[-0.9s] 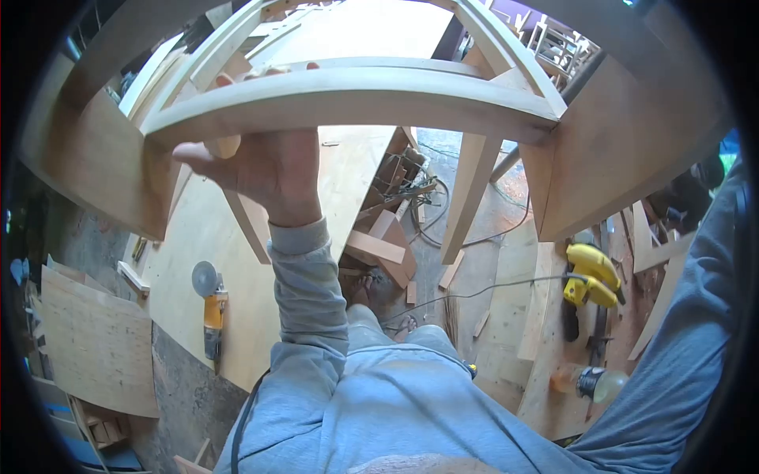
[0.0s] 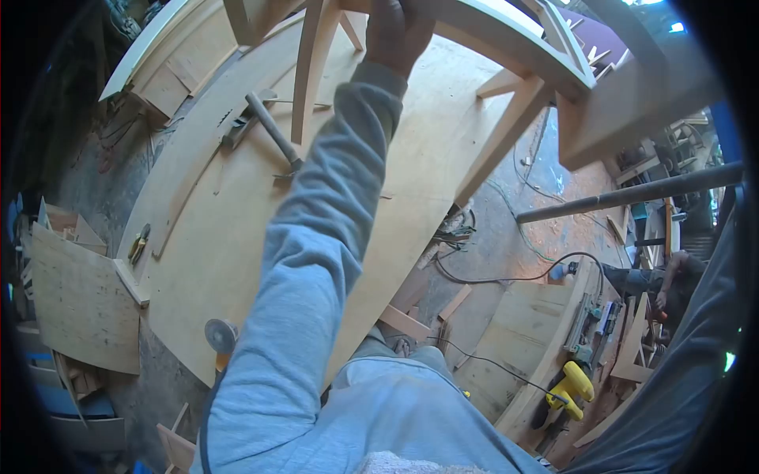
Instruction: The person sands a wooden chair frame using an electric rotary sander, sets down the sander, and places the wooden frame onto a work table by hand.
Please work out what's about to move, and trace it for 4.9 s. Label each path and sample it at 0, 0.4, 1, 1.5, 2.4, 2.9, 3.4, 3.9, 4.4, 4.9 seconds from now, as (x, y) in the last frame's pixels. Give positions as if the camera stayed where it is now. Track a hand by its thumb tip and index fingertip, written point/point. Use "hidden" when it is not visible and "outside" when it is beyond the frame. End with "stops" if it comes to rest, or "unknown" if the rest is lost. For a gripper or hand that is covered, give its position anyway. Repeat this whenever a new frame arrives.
wooden chair frame: (474, 36) (481, 35) outside stops
left hand: outside outside (396, 216)/(368, 189) (379, 363)/(354, 315) (369, 351)/(343, 306) (360, 347)/(335, 303) (367, 351)/(339, 306) (368, 349)/(341, 305) (375, 357)/(345, 310) (387, 359)/(353, 311)
right hand: (660, 67)/(663, 64) (609, 34)/(618, 35) (600, 173)/(602, 159) (449, 407)/(449, 411) (503, 402)/(537, 395) (495, 402)/(534, 395) (493, 404)/(534, 394) unknown

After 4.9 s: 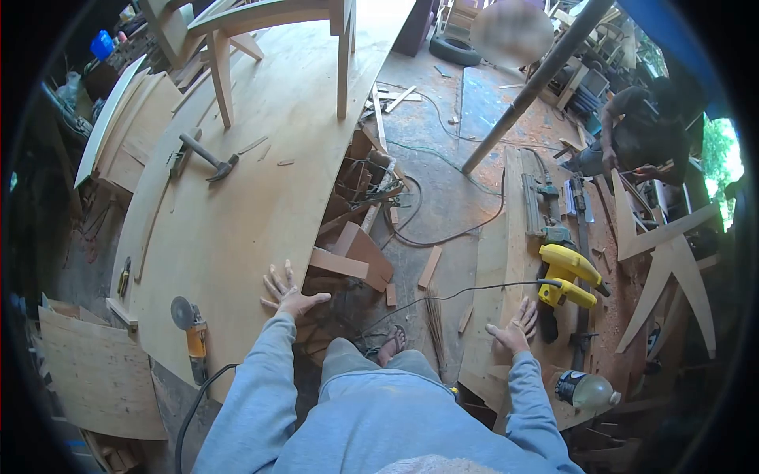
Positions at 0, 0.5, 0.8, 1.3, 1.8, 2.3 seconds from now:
left hand: (330, 300)/(284, 261) (324, 305)/(293, 272) (284, 305)/(337, 288) (234, 393)/(235, 393) unknown
right hand: (485, 330)/(528, 299) (410, 339)/(472, 254) (303, 329)/(315, 296) (339, 424)/(348, 422) unknown

